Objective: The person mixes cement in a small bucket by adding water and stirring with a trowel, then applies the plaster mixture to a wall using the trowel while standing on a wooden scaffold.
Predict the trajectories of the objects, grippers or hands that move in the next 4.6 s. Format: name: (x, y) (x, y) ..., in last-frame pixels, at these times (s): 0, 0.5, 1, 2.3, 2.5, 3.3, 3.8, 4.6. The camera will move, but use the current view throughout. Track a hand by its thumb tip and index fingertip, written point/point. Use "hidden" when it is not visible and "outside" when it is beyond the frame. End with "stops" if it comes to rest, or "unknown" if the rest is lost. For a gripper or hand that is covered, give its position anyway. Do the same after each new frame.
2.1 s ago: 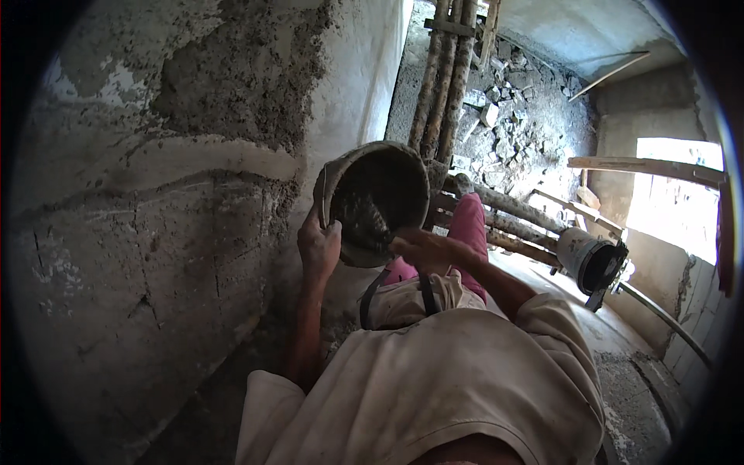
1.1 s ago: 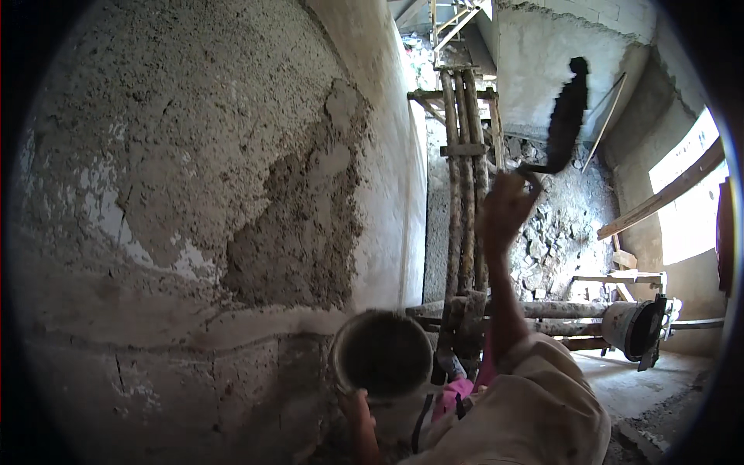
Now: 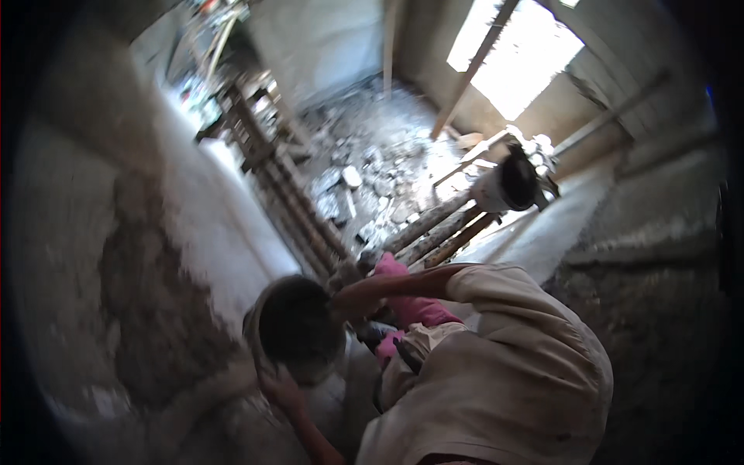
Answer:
small cement-coated bucket: (295, 330) (302, 345) (280, 380) (307, 390) (294, 386) (290, 390) (256, 360) (227, 304)
metal masonry trowel: (314, 314) (315, 358) (275, 124) (328, 361) (318, 354) (304, 394) (264, 387) (177, 155)
left hand: (279, 366)/(262, 363) (294, 382)/(281, 375) (297, 416)/(288, 420) (295, 416)/(279, 417) (289, 413)/(281, 413) (274, 423)/(257, 408) (244, 405)/(239, 399) (231, 353)/(220, 352)
right hand: (339, 326)/(340, 322) (349, 355)/(361, 360) (271, 225)/(282, 207) (384, 365)/(373, 352) (368, 352)/(354, 343) (344, 389)/(354, 389) (306, 381)/(319, 387) (169, 189)/(168, 176)

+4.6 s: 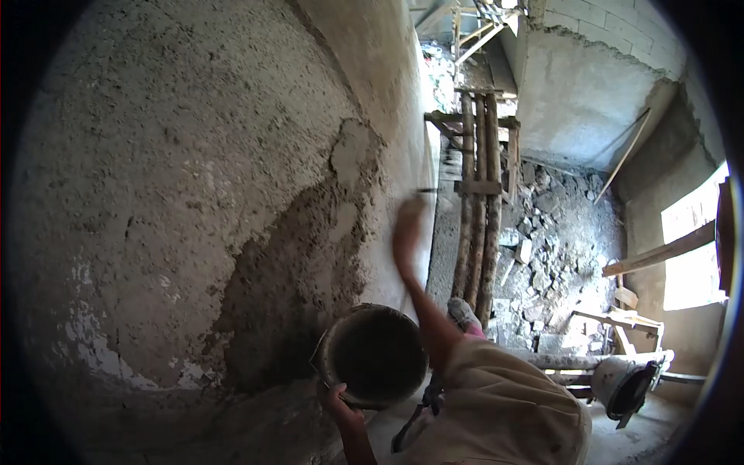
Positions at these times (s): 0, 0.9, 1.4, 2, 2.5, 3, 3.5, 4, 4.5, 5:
small cement-coated bucket: (372, 356) (346, 354) (336, 362) (336, 362) (323, 368) (339, 366) (367, 345) (363, 310) (366, 344) (352, 346)
metal masonry trowel: (423, 192) (371, 343) (354, 370) (342, 336) (358, 335) (374, 359) (373, 357) (406, 263) (361, 124) (355, 318)
left hand: (344, 396)/(334, 390) (316, 381)/(305, 360) (306, 390)/(293, 369) (306, 395)/(290, 371) (306, 399)/(288, 369) (327, 392)/(318, 382) (335, 366)/(325, 340) (337, 335)/(326, 321) (340, 372)/(332, 359) (319, 379)/(305, 365)
right hand: (392, 222)/(400, 207) (414, 366)/(396, 348) (405, 381)/(381, 363) (386, 373)/(359, 355) (394, 357)/(375, 340) (406, 359)/(420, 353) (409, 376)/(412, 385) (441, 302)/(429, 315) (328, 182)/(338, 163) (407, 356)/(396, 333)

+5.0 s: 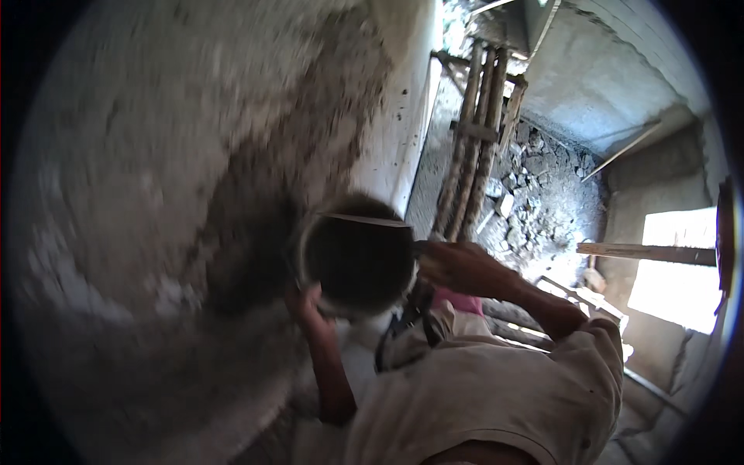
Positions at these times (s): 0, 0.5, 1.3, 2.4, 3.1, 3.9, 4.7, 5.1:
small cement-coated bucket: (356, 256) (347, 270) (383, 278) (335, 320) (355, 283) (394, 138) (459, 8) (452, 25)
metal masonry trowel: (374, 223) (387, 268) (410, 283) (459, 165) (485, 248) (542, 184) (478, 5) (460, 33)
left hand: (315, 288)/(300, 271) (310, 301)/(298, 270) (359, 304)/(356, 286) (310, 340)/(301, 333) (326, 306)/(319, 296) (374, 153)/(371, 158) (447, 21)/(441, 18) (439, 36)/(433, 37)
right hand: (425, 275)/(416, 247) (427, 294)/(411, 268) (440, 295)/(438, 292) (424, 180)/(444, 170) (478, 256)/(483, 254) (526, 196)/(525, 203) (509, 31)/(504, 17) (486, 44)/(483, 42)

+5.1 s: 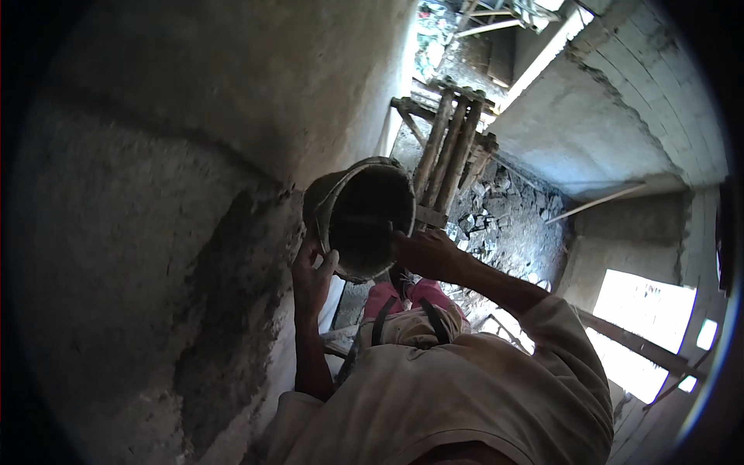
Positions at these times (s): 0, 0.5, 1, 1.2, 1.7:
small cement-coated bucket: (362, 217) (324, 314) (286, 368) (281, 377) (265, 390)
metal masonry trowel: (372, 224) (348, 282) (303, 351) (300, 355) (282, 359)
left hand: (335, 254)/(328, 253) (300, 338)/(294, 340) (274, 389)/(269, 391) (274, 399)/(271, 402) (251, 402)/(250, 410)
right hand: (401, 252)/(402, 238) (374, 318)/(375, 301) (334, 367)/(325, 352) (335, 367)/(320, 358) (318, 378)/(303, 368)

